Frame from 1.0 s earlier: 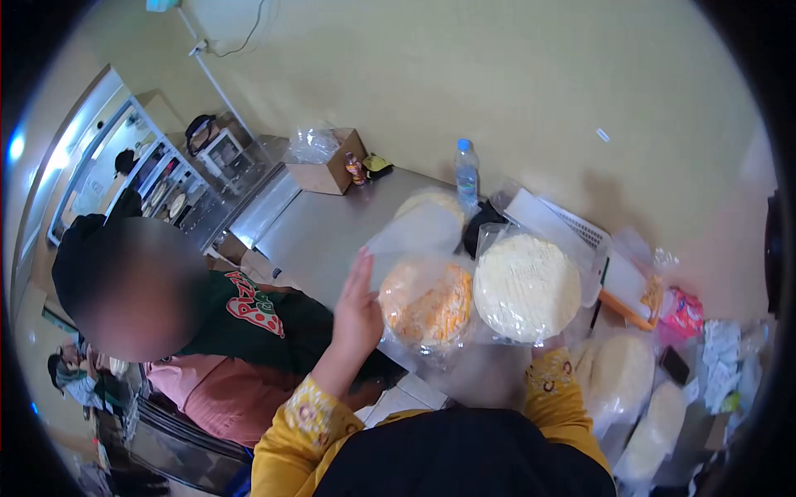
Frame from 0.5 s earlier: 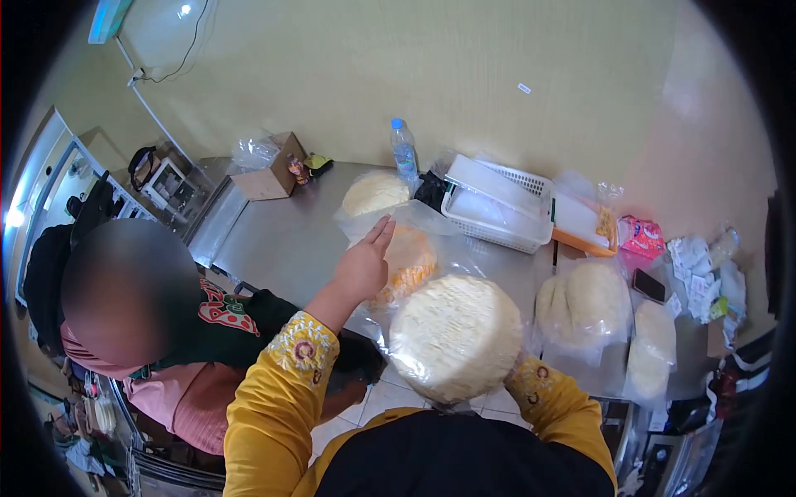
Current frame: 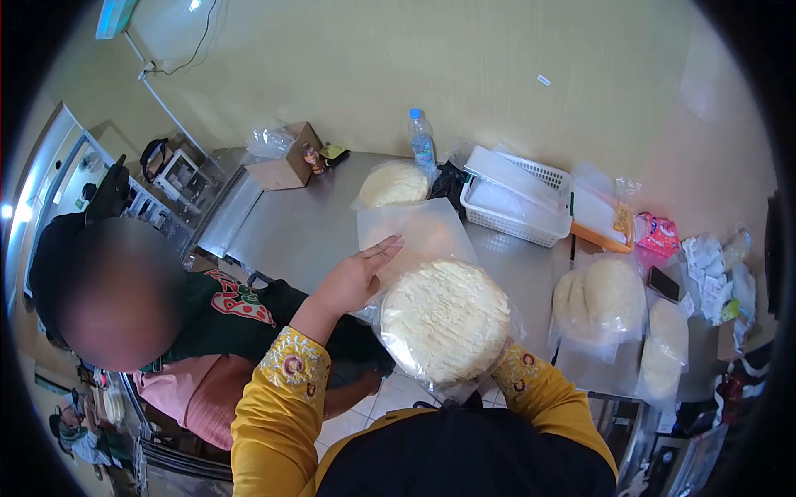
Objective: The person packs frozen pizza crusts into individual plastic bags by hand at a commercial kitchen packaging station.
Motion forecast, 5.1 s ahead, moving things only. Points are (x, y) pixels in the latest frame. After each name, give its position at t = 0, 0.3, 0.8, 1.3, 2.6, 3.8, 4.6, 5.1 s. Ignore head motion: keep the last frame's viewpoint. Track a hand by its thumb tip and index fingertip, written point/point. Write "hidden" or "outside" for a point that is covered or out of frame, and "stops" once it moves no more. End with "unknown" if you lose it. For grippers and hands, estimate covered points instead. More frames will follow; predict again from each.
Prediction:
plastic-wrapped white pizza crust: hidden hidden hidden (455, 240) (453, 267) (613, 288) stops
large translucent plastic bag: (413, 242) (409, 227) (410, 223) (389, 232) (466, 265) (591, 200) stops
small translucent plastic bag: (510, 205) (510, 205) (510, 205) (510, 205) (510, 205) (510, 205) (496, 197) (479, 268)
left hand: (370, 277)/(404, 241) (383, 270)/(410, 237) (386, 260)/(382, 257) (429, 271)/(423, 271) (471, 363)/(472, 358) (452, 298)/(456, 292) (433, 310)/(436, 301) (464, 271)/(453, 244)

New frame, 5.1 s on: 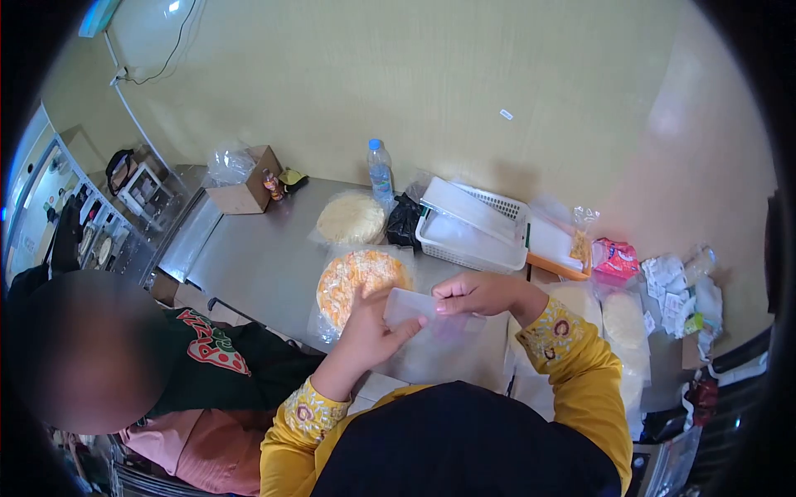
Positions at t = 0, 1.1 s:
small translucent plastic bag: (429, 318) (391, 432)
left hand: (416, 320)/(405, 294) (352, 407)/(351, 404)
right hand: (440, 307)/(447, 318) (376, 430)/(394, 410)

